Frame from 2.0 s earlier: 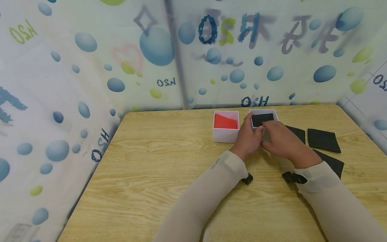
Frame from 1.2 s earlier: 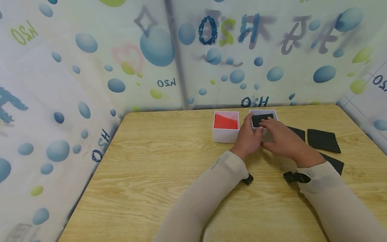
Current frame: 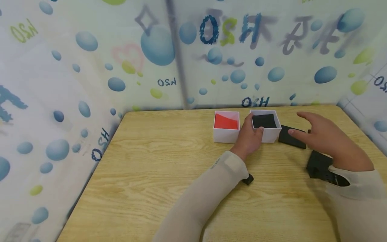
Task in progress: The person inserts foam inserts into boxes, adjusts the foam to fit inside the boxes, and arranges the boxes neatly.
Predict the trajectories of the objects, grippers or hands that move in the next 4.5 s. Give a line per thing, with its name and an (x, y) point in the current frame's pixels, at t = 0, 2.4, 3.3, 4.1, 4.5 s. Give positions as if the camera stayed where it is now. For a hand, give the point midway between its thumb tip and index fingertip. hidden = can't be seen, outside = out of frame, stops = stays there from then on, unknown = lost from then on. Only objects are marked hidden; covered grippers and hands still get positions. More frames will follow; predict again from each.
black foam insert: (318, 163) (327, 162) (319, 137) (287, 118) (276, 115)
right hand: (291, 121) (334, 166) (320, 135) (291, 118) (281, 114)

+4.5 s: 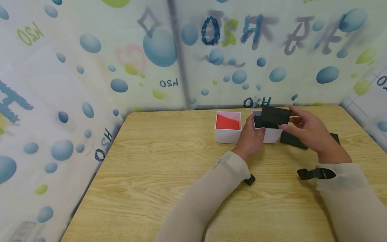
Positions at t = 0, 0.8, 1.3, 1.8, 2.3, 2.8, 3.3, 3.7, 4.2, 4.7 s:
black foam insert: (276, 116) (268, 119) (266, 118) stops
right hand: (283, 115) (275, 115) (272, 116) (271, 117) (266, 119) (262, 130) (260, 131) (260, 132) (260, 132) (262, 128)

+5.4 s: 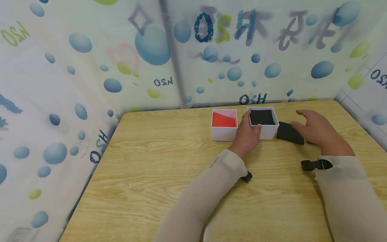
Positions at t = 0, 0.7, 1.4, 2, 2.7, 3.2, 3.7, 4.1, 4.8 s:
black foam insert: (290, 133) (290, 132) (289, 132) (293, 119) (283, 107) (271, 111) (267, 114) (264, 116) (263, 116)
right hand: (291, 115) (291, 132) (292, 133) (297, 120) (287, 108) (275, 112) unknown

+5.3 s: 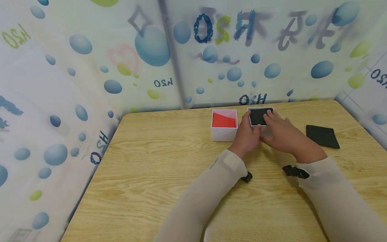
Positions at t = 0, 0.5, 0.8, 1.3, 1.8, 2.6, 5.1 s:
black foam insert: (322, 136) (322, 136) (322, 136) (322, 136) (322, 136) (322, 136) (311, 131)
right hand: (259, 126) (258, 126) (256, 128) (256, 130) (255, 130) (272, 117) (314, 132)

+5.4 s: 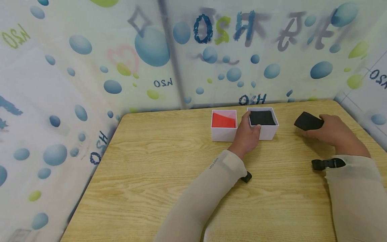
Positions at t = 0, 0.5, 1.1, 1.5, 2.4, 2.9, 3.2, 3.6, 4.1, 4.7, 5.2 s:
black foam insert: (308, 122) (294, 110) (273, 109) (266, 112) (264, 117) (263, 117) stops
right hand: (310, 124) (295, 111) (275, 111) (268, 114) (264, 114) (264, 113) (262, 115) (261, 117) (260, 128) stops

